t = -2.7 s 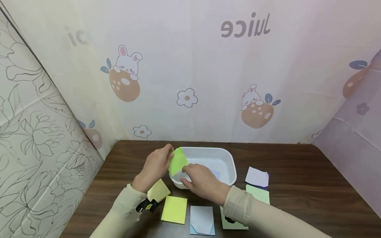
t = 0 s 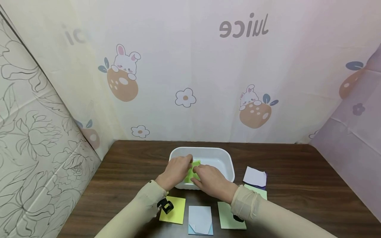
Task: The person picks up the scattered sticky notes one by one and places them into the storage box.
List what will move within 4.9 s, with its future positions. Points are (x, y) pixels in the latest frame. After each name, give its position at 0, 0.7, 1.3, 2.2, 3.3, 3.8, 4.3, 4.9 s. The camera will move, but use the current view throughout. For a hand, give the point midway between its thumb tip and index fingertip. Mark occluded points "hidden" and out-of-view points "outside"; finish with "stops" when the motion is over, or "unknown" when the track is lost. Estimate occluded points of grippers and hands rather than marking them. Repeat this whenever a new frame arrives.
left hand: (197, 166) (195, 166) (194, 169) (197, 167) (198, 165) (199, 165) (200, 165) (205, 168)
right hand: (199, 179) (200, 178) (199, 178) (199, 177) (203, 175) (205, 174) (207, 172) (211, 172)

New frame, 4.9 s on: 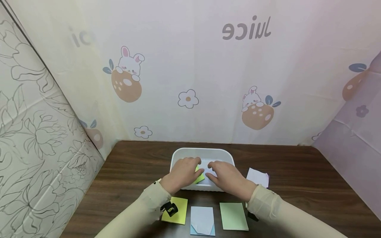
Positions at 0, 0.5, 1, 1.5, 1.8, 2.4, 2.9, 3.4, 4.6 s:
left hand: (207, 168) (212, 169) (214, 170) (218, 172) (219, 174) (223, 177) (228, 179) (230, 181) (237, 183)
right hand: (213, 173) (216, 172) (221, 172) (225, 171) (228, 171) (235, 169) (240, 169) (244, 169) (251, 171)

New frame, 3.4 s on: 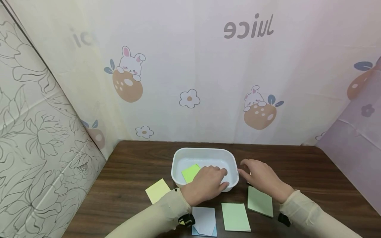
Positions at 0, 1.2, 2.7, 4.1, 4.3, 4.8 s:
left hand: (232, 181) (239, 183) (247, 187) (252, 190) stops
right hand: (246, 169) (253, 171) (262, 173) (265, 178) stops

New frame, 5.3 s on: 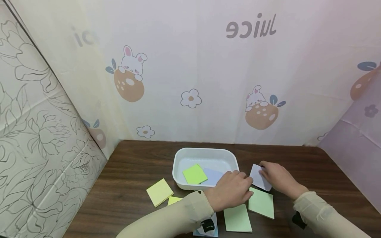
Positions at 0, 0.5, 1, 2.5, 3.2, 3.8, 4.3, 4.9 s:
purple sticky note pad with white backing: (260, 178) (257, 177) (257, 175) (258, 172) (255, 170) (254, 170) (251, 171) (247, 171)
left hand: (256, 191) (256, 190) (257, 189) (258, 184) (253, 178) (250, 177) (249, 177) (245, 175)
right hand: (266, 172) (262, 172) (262, 170) (263, 166) (260, 164) (259, 164) (256, 166) (251, 165)

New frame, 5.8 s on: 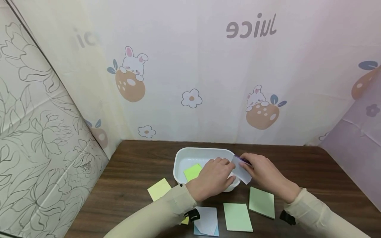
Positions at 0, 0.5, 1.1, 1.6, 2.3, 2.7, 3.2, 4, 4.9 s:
purple sticky note pad with white backing: (242, 170) (241, 170) (235, 168) (230, 167) (225, 171) (224, 173) (224, 174) (222, 173) (220, 175)
left hand: (240, 173) (238, 173) (233, 172) (229, 171) (224, 172) (223, 173) stops
right hand: (246, 164) (244, 164) (238, 163) (235, 162) (230, 165) (228, 167) (227, 168) (225, 166) (221, 168)

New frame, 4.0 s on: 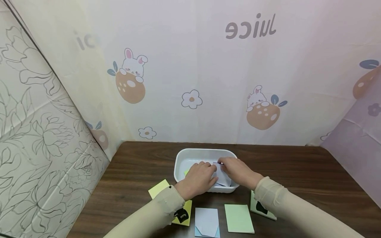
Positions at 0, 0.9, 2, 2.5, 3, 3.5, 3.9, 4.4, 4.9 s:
left hand: (221, 176) (221, 175) (218, 173) (215, 171) (211, 171) (206, 171) (200, 169) (191, 170) (184, 170)
right hand: (226, 167) (222, 169) (222, 169) (222, 170) (219, 174) (216, 178) (212, 181) (209, 187) (204, 193)

